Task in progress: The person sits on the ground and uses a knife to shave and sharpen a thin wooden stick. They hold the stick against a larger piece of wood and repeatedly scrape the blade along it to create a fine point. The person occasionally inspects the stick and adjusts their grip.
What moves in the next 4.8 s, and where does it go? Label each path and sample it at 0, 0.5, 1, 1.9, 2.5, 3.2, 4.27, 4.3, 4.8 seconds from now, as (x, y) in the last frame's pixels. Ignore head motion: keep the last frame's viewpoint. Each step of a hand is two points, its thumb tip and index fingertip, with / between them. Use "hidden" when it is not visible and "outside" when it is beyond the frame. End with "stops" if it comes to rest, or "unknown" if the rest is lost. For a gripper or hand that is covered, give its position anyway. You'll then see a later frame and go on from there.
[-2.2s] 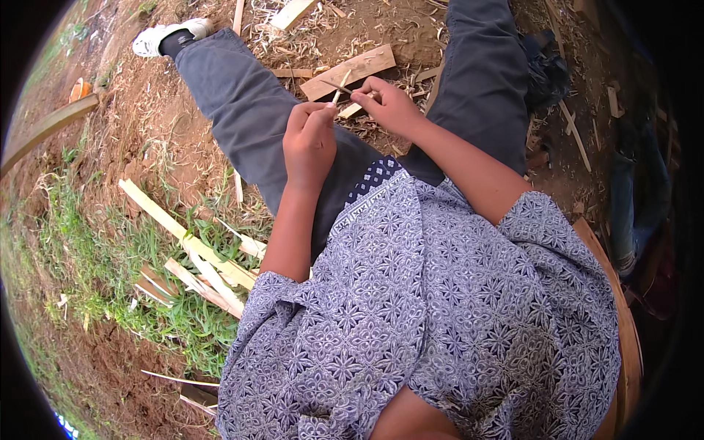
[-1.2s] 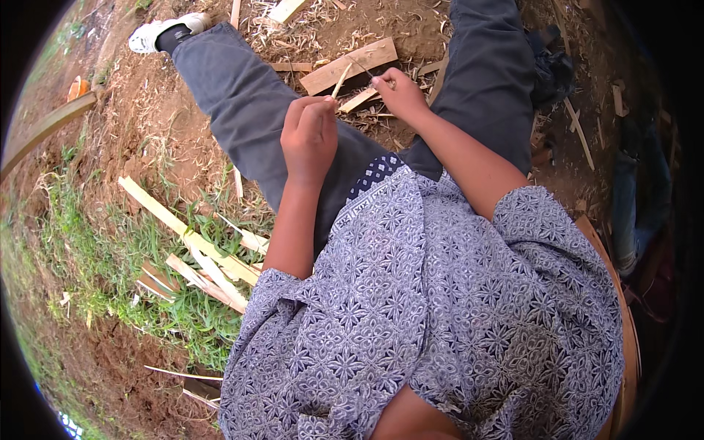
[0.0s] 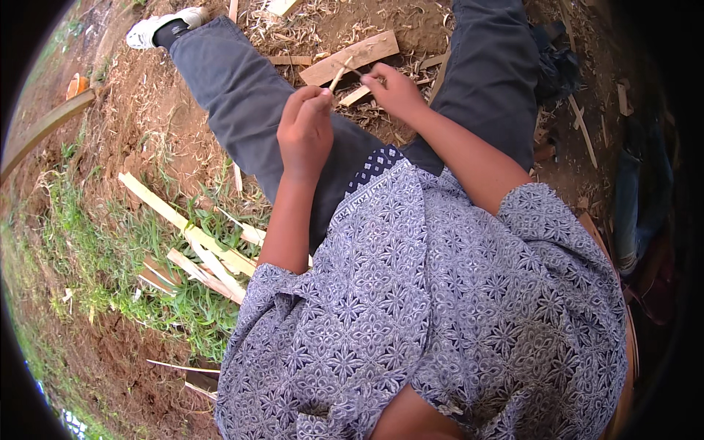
small carving knife: (361, 75) (354, 80) (348, 80) (350, 90) (353, 86) (351, 86) (383, 78) (378, 76) (376, 77)
right hand: (366, 84)/(375, 85) (356, 87)/(361, 87) (350, 85)/(352, 84) (354, 97)/(358, 95) (353, 92)/(355, 91) (354, 93)/(357, 92) (377, 79)/(385, 79) stops

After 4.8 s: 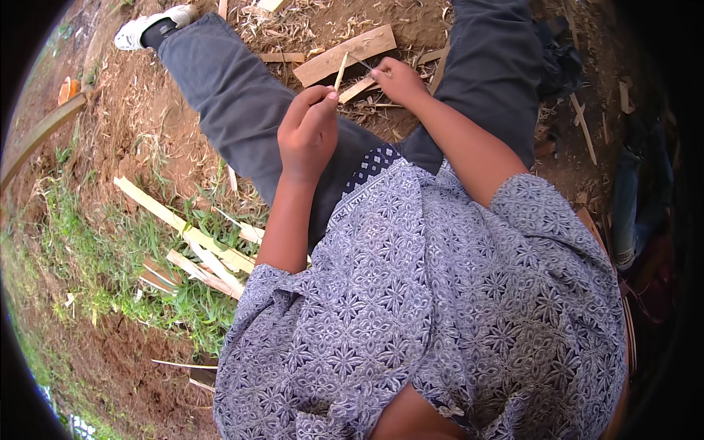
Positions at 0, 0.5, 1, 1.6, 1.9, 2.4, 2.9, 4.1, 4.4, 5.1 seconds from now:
small carving knife: (373, 70) (360, 73) (360, 67) (385, 54) (366, 82) (376, 66) (360, 86) (344, 79) (358, 79) (351, 81)
left hand: (331, 101)/(333, 95) (341, 104)/(341, 100) (341, 105)/(339, 100) (345, 108)/(344, 106) (348, 111)/(346, 109) (344, 109)/(341, 105) (332, 103)/(328, 100) (323, 99)/(318, 101) (334, 101)/(329, 104) (327, 99)/(325, 98)
right hand: (369, 73)/(377, 74) (358, 79)/(361, 79) (360, 72)/(364, 75) (381, 59)/(386, 62) (364, 86)/(366, 87) (374, 73)/(378, 75) (360, 93)/(363, 89) (346, 87)/(348, 84) (360, 86)/(364, 86) (351, 90)/(357, 86)

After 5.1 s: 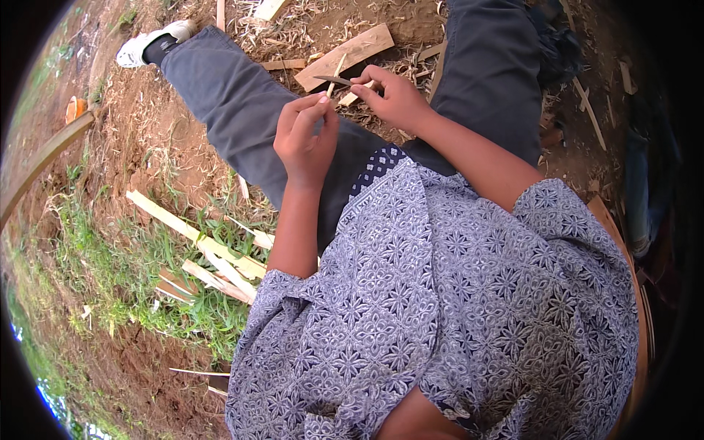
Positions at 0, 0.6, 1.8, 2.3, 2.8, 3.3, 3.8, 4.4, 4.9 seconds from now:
small carving knife: (351, 84) (349, 86) (367, 66) (378, 70) (347, 76) (347, 83) (371, 71) (380, 74) (357, 79)
left hand: (326, 102)/(323, 101) (327, 101)/(322, 103) (323, 99)/(318, 99) (326, 101)/(322, 97) (320, 99)/(315, 99) (317, 99)/(312, 102) (311, 99)/(307, 100) (322, 102)/(317, 101) (335, 106)/(332, 102)
right hand: (351, 92)/(357, 88) (354, 92)/(358, 89) (363, 69)/(367, 70) (380, 75)/(386, 77) (355, 83)/(361, 81) (350, 89)/(355, 87) (372, 74)/(378, 77) (377, 79)/(384, 80) (357, 84)/(362, 82)

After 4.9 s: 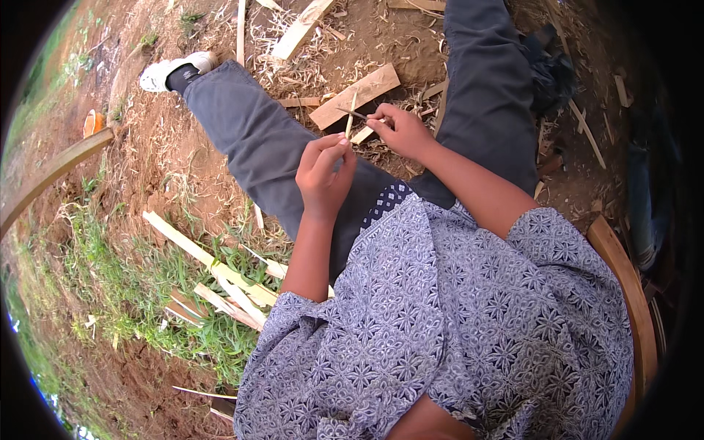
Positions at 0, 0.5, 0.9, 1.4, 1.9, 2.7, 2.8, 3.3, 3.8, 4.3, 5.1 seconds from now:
small carving knife: (367, 119) (361, 118) (378, 111) (363, 115) (365, 117) (367, 113) (367, 114) (388, 102) (366, 109) (370, 101) (382, 98)
left hand: (347, 146)/(345, 142) (346, 144)/(341, 141) (334, 141)/(330, 142) (336, 139)/(331, 141) (341, 142)/(337, 144) (341, 143)/(340, 142) (337, 143)/(334, 138) (337, 140)/(334, 140) (335, 141)/(330, 140) (339, 137)/(334, 137) (346, 143)/(346, 140)
right hand: (367, 124)/(372, 122) (363, 124)/(367, 122) (375, 115)/(381, 113) (365, 119)/(369, 116) (366, 123)/(369, 121) (368, 120)/(374, 117) (369, 120)/(377, 118) (387, 106)/(394, 106) (368, 115)/(375, 113) (373, 105)/(381, 106) (381, 103)/(391, 106)

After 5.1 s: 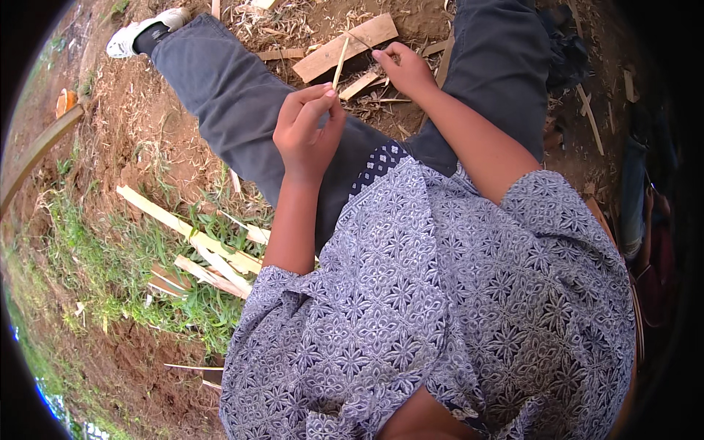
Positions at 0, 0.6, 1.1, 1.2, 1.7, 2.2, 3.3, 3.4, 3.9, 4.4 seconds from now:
small carving knife: (373, 51) (374, 48) (382, 62) (377, 54) (370, 70) (374, 70) (370, 63) (377, 57) (375, 59) (381, 52)
left hand: (333, 98)/(333, 95) (339, 98)/(340, 92) (344, 99)/(339, 100) (341, 97)/(338, 97) (343, 99)/(341, 95) (338, 99)/(336, 93) (354, 109)/(350, 98) (354, 107)/(348, 96) (356, 109)/(349, 96) (350, 108)/(348, 100)
right hand: (372, 56)/(382, 60) (371, 53)/(383, 59) (381, 63)/(391, 67) (376, 59)/(385, 64) (371, 78)/(375, 83) (380, 75)/(388, 74) (371, 72)/(375, 71) (382, 63)/(388, 63) (375, 66)/(379, 67) (381, 57)/(387, 61)

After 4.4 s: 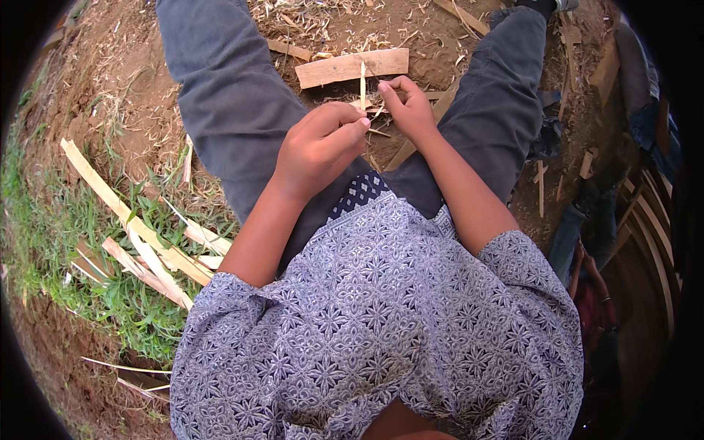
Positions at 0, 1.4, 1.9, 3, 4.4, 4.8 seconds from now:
thin wooden stick: (363, 86) (368, 88) (371, 90) (378, 89) (369, 87) (367, 87)
small carving knife: (381, 81) (375, 79) (382, 78) (385, 77) (382, 74) (375, 67)
left hand: (356, 130)/(363, 124) (353, 125)/(358, 121) (353, 125)/(359, 122) (352, 119)/(354, 119) (344, 111)/(344, 111) (343, 109)/(343, 109)
right hand: (380, 86)/(381, 92) (375, 83)/(377, 86) (379, 82)/(384, 87) (380, 81)/(384, 85) (384, 77)/(389, 81) (378, 70)/(383, 71)

